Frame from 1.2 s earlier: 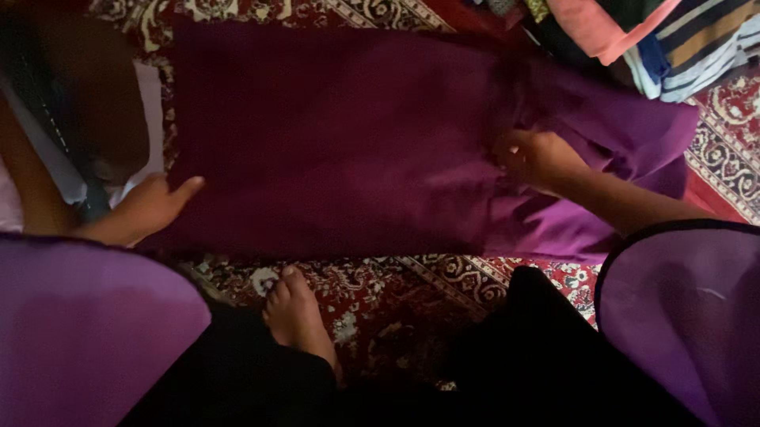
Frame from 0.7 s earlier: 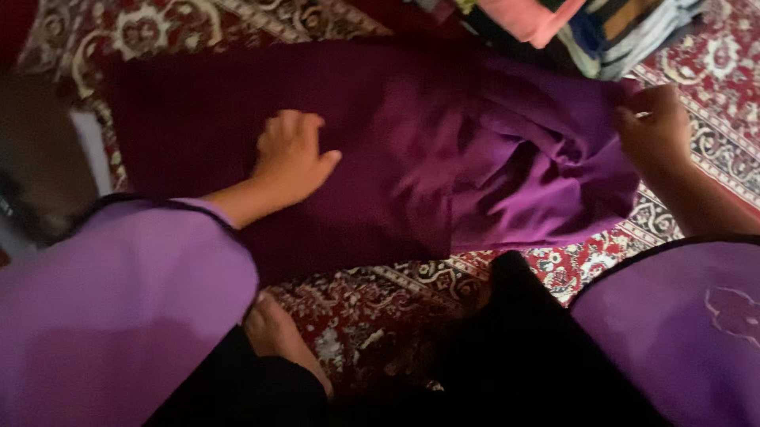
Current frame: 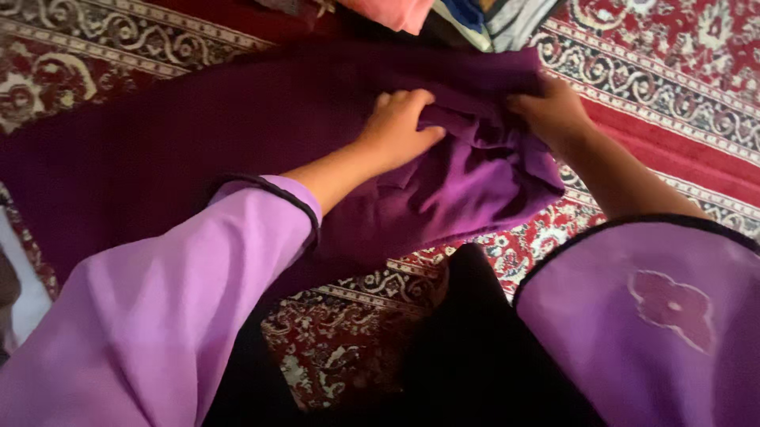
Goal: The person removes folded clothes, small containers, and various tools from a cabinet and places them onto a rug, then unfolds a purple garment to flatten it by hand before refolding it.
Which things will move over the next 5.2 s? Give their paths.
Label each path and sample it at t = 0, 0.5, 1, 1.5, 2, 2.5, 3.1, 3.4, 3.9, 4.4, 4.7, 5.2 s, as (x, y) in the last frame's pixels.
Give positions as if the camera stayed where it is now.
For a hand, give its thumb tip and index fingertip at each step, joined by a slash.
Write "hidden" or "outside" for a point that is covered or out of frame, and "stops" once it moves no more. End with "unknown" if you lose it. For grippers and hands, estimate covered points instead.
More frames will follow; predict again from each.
dark purple garment: (315, 136) (237, 218) (237, 201) (229, 193) (203, 189) (105, 269) (138, 267) (149, 259) (198, 195) (196, 202) (185, 223) outside
left hand: (442, 133)/(429, 96) (208, 148)/(229, 127) (221, 145)/(198, 144) (175, 164)/(151, 155) (236, 274)/(215, 211) (255, 378)/(261, 320) (208, 347)/(222, 327) (207, 331)/(211, 314) (181, 302)/(179, 286) (165, 293)/(178, 276) (93, 319)/(126, 289) unknown
right hand: (506, 95)/(507, 76) (206, 115)/(216, 114) (312, 227)/(319, 202) (338, 244)/(319, 231) (335, 187)/(351, 153) (35, 346)/(36, 288) (122, 195)/(146, 172) (108, 186)/(138, 170) (306, 134)/(320, 134) (202, 133)/(249, 122) (182, 133)/(205, 124) unknown

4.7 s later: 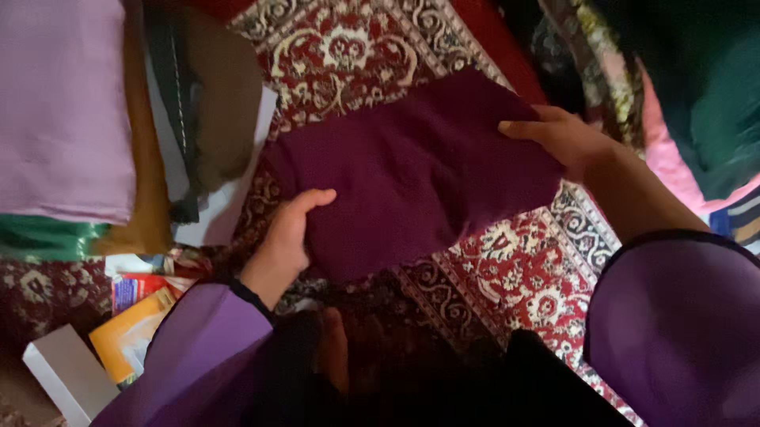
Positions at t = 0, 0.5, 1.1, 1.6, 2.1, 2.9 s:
dark purple garment: (413, 172) outside hidden hidden hidden hidden

